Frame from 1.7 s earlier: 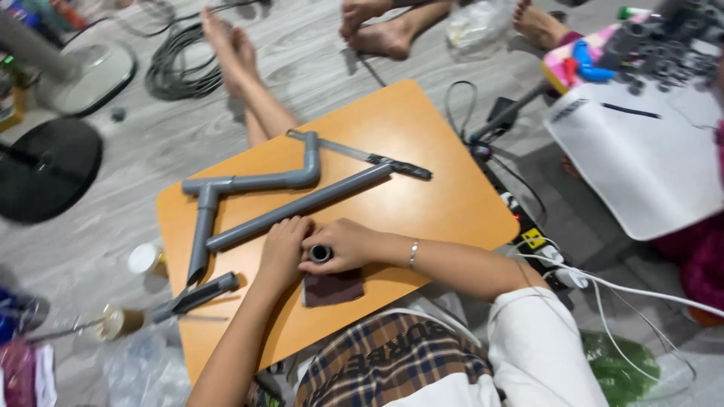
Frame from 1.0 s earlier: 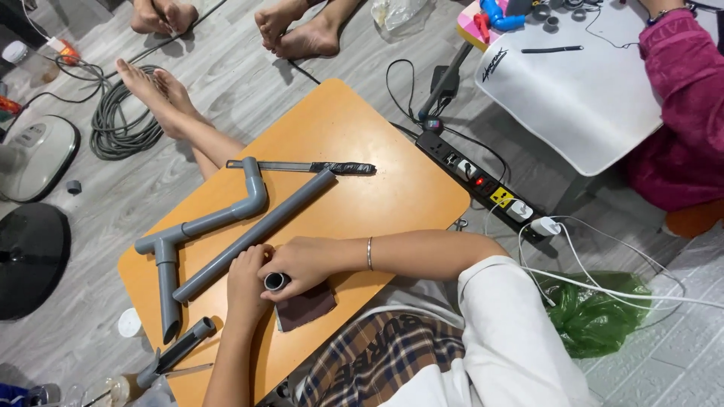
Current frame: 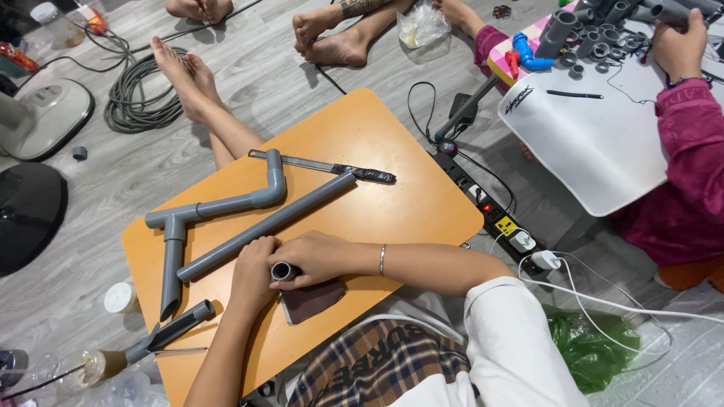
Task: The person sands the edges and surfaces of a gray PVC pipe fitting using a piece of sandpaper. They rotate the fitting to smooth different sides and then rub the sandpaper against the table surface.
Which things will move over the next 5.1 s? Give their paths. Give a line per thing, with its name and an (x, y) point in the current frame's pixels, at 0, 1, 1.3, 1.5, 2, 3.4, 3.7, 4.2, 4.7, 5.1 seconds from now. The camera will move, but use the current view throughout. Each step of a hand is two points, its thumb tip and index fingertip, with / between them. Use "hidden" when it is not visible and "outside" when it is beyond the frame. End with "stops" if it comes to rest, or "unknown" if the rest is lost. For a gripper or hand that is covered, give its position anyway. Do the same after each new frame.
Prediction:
left hand: (286, 261)/(280, 250) (285, 259)/(282, 251) (285, 258)/(281, 254) (285, 258)/(281, 254) (289, 258)/(283, 249) (285, 262)/(281, 255) (285, 262)/(281, 257) (288, 253)/(283, 256) (289, 263)/(283, 254) (302, 265)/(283, 253)
right hand: (278, 285)/(278, 272) (277, 284)/(285, 264) (274, 272)/(283, 254) (275, 274)/(282, 256) (273, 273)/(283, 257) (280, 286)/(288, 274) (276, 291)/(282, 279) (278, 293)/(282, 283) (271, 284)/(278, 273) (273, 286)/(278, 271)

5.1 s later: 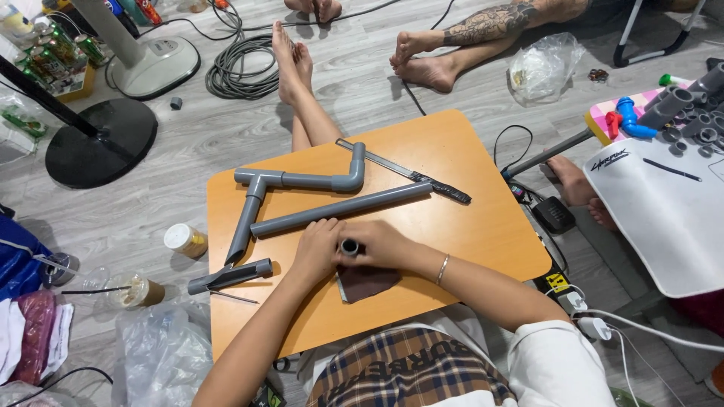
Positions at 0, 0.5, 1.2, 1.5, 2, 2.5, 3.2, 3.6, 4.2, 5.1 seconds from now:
left hand: (356, 251)/(342, 234) (346, 240)/(343, 233) (344, 239)/(342, 235) (343, 242)/(342, 234) (345, 245)/(341, 234) (347, 238)/(342, 237) (351, 247)/(342, 240) (344, 243)/(341, 238) (344, 239)/(342, 237) (345, 237)/(342, 232)
right hand: (336, 260)/(342, 247) (346, 246)/(353, 240) (343, 244)/(346, 235) (342, 261)/(344, 248) (342, 252)/(345, 241) (347, 255)/(356, 246) (340, 259)/(349, 245) (340, 261)/(347, 245) (340, 256)/(346, 247) (339, 250)/(349, 244)

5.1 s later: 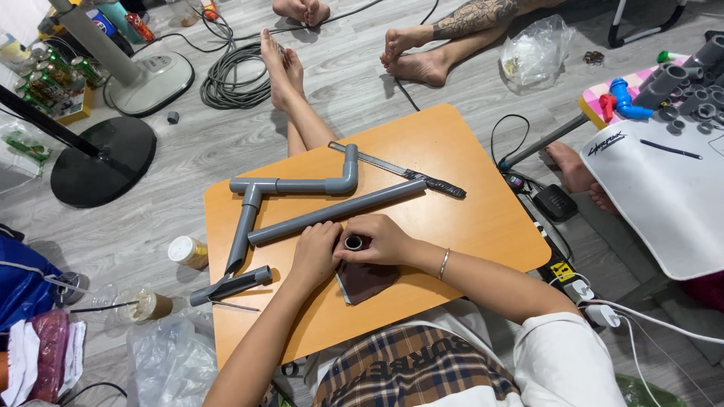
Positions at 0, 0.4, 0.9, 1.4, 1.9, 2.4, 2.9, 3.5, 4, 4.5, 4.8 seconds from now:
right hand: (335, 253)/(345, 247) (336, 258)/(344, 249) (336, 266)/(346, 256) (338, 266)/(347, 253) (342, 269)/(351, 257) (342, 268)/(350, 256) (342, 269)/(351, 256) (342, 256)/(349, 244) (340, 259)/(345, 245) stops

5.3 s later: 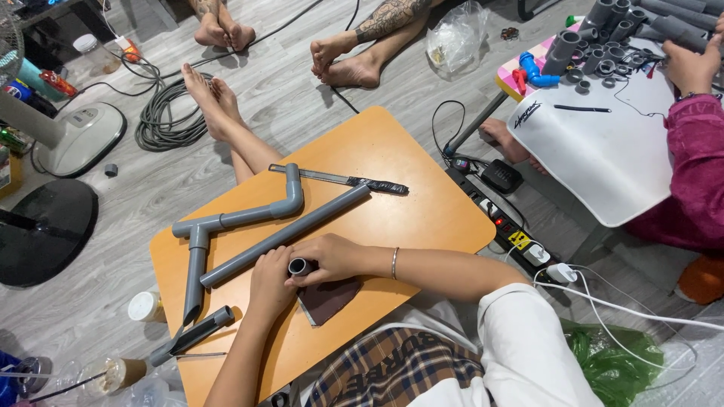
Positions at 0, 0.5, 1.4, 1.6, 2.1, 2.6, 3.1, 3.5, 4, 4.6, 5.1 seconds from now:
short gray PVC pipe fitting: (299, 267) (298, 265) (299, 286) (302, 271) (305, 253) (305, 270) (305, 255) (306, 254) (306, 252) (304, 271) (305, 253)
left hand: (296, 274)/(295, 251) (297, 275)/(295, 252) (298, 271)/(297, 259) (299, 269)/(297, 256) (299, 261)/(298, 259) (299, 255)/(293, 259) (300, 256)/(294, 261) stops
right hand: (289, 283)/(299, 272) (286, 278)/(298, 268) (294, 305)/(296, 287) (298, 285)/(298, 269) (293, 263)/(297, 246) (293, 284)/(299, 270) (294, 266)/(301, 252) (295, 265)/(302, 252) (293, 262)/(301, 249) (293, 284)/(304, 271) (294, 264)/(303, 249)

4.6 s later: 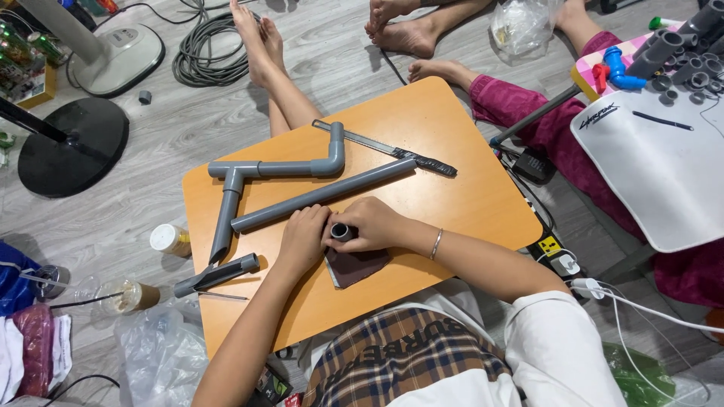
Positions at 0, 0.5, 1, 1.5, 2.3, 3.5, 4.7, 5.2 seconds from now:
short gray PVC pipe fitting: (340, 232) (343, 214) (340, 235) (343, 214) (339, 241) (339, 234) (342, 224) (342, 227)
right hand: (328, 243)/(341, 232) (332, 223)/(341, 210) (329, 249)/(336, 235) (328, 222)/(340, 211) (332, 255)/(346, 246) (329, 248)/(331, 237) (328, 235)/(334, 224) (332, 243)/(332, 227)

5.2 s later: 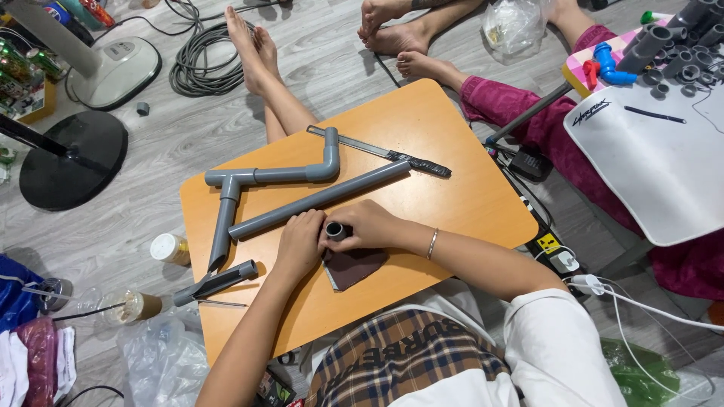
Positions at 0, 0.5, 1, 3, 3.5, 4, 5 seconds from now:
short gray PVC pipe fitting: (336, 231) (338, 224) (339, 219) (342, 220) (336, 224) (333, 222) (356, 217)
left hand: (329, 228)/(324, 227) (328, 228)/(323, 225) (329, 224)/(324, 226) (319, 300)/(317, 285) unknown
right hand: (327, 247)/(327, 231) (325, 235)/(336, 226) (326, 227)/(335, 214) (334, 233)/(344, 225) (322, 235)/(333, 228) (320, 234)/(331, 227) (342, 207)/(334, 196)

